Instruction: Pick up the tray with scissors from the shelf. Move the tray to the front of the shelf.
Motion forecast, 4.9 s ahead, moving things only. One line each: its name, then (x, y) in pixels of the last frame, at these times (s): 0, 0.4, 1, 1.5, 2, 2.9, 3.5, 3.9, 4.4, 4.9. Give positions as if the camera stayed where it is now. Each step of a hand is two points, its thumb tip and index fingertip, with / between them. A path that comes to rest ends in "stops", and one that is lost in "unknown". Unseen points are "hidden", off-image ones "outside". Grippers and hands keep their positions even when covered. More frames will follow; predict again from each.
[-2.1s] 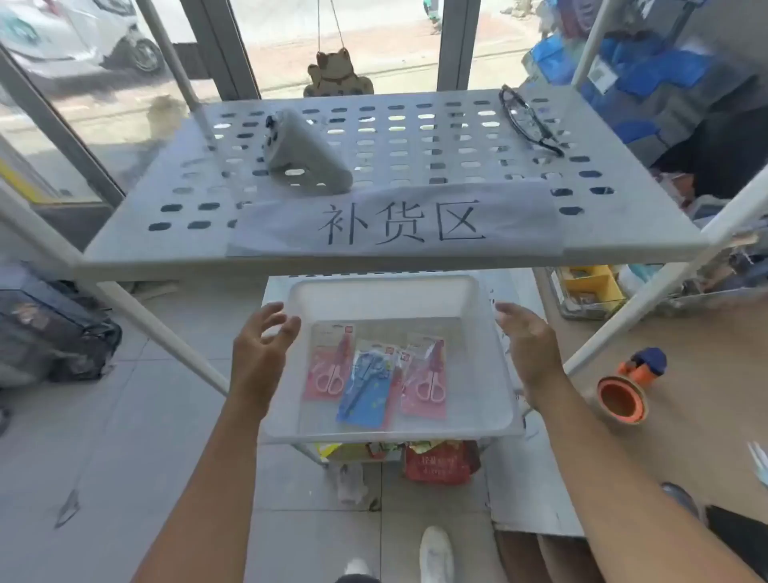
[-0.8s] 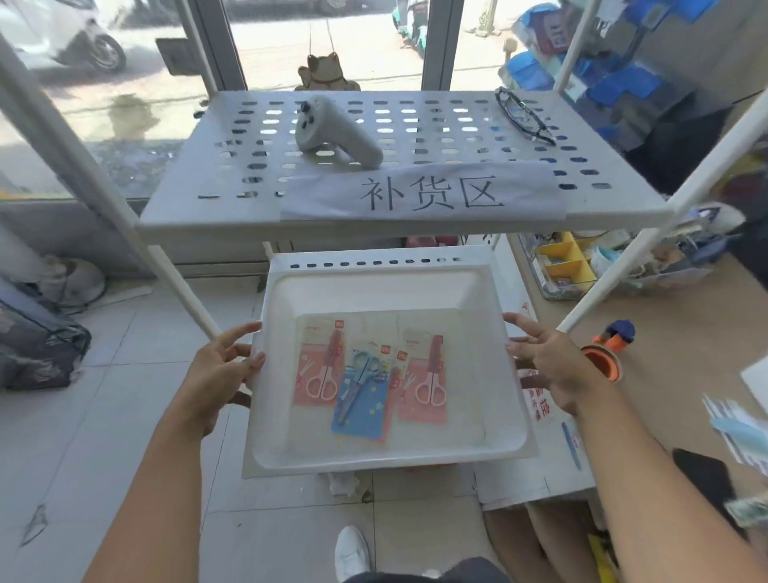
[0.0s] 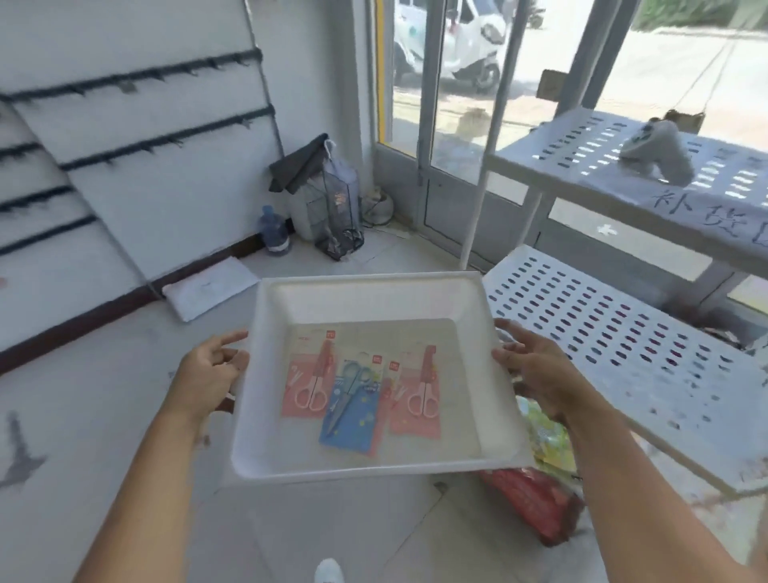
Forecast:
white plastic tray: (376, 375) (109, 417) outside outside outside outside outside outside outside outside
left hand: (244, 355)/(251, 334) outside outside outside outside outside outside outside outside outside
right hand: (495, 354)/(489, 323) (248, 338)/(244, 311) outside outside outside outside outside outside outside outside

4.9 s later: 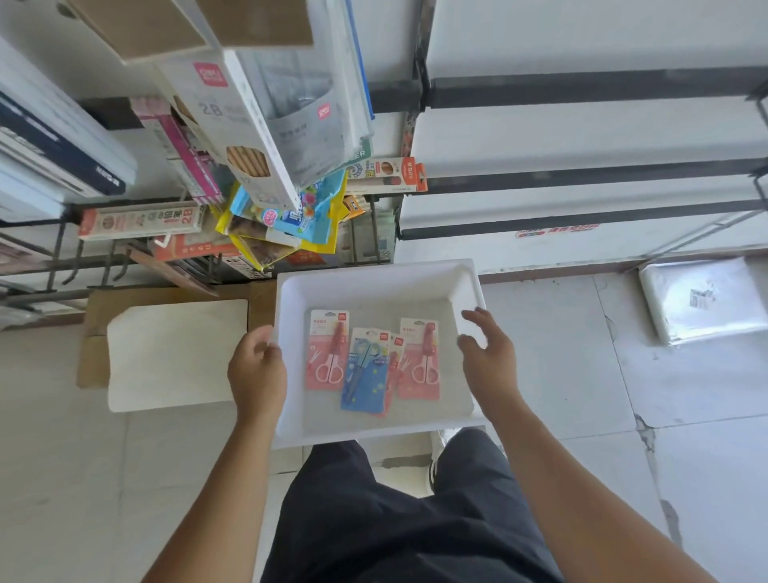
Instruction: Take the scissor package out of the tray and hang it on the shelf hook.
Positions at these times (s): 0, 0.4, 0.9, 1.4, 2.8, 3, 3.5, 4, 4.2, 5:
white plastic tray: (379, 353) (397, 349) stops
blue scissors package: (366, 370) (366, 370) (376, 366) (325, 343) (318, 320) (339, 289) (544, 98) hidden hidden hidden
pink scissors package: (392, 370) (392, 370) (392, 370) (374, 363) (386, 321) (421, 282) outside hidden hidden hidden
left hand: (271, 348)/(272, 329) (366, 358)/(345, 324) (389, 363)/(368, 336) (329, 335)/(312, 317) (312, 335)/(292, 285) (329, 308)/(311, 255) (602, 131)/outside unknown
right hand: (468, 340)/(462, 314) (429, 356)/(419, 342) (432, 354)/(423, 339) (359, 379)/(402, 349) (400, 348)/(394, 329) (431, 313)/(428, 292) outside unknown

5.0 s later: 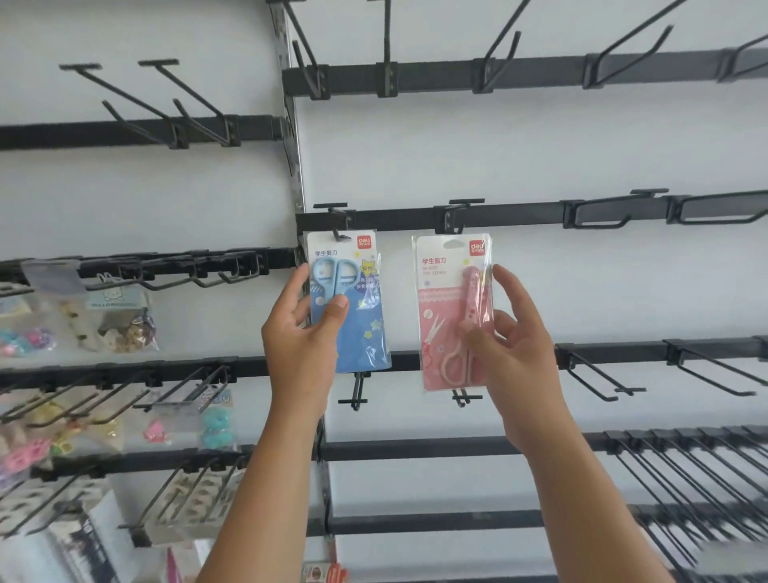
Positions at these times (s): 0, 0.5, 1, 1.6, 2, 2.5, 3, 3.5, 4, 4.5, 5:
pink scissors package: (455, 311) (459, 299) (448, 286) stops
left hand: (344, 296)/(310, 258) (338, 300)/(308, 265) (334, 311)/(319, 287) (332, 432)/(329, 411) (295, 538)/(293, 507) (208, 578)/(215, 563) outside outside outside outside outside
right hand: (463, 321)/(488, 266) (468, 302)/(491, 251) (472, 309)/(487, 273) (448, 423)/(439, 393) (392, 518)/(382, 486) (287, 574)/(284, 563) outside outside outside outside outside

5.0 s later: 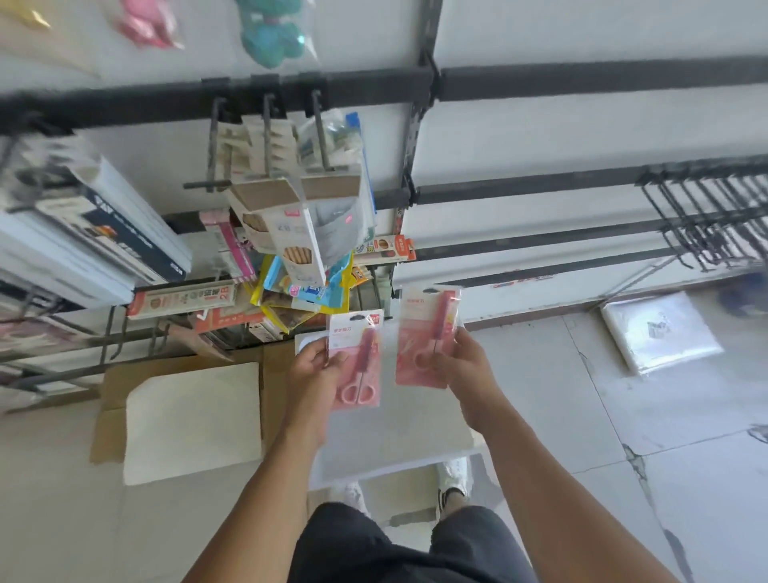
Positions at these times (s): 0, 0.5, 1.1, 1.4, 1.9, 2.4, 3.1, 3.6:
pink scissors package: (354, 359) (471, 292) outside outside outside hidden outside outside
pink scissors package: (427, 337) (563, 267) outside outside outside outside outside outside
left hand: (345, 360)/(348, 342) (448, 284)/(447, 254) outside outside unknown
right hand: (422, 368)/(426, 345) (594, 290)/(592, 259) outside outside outside outside unknown

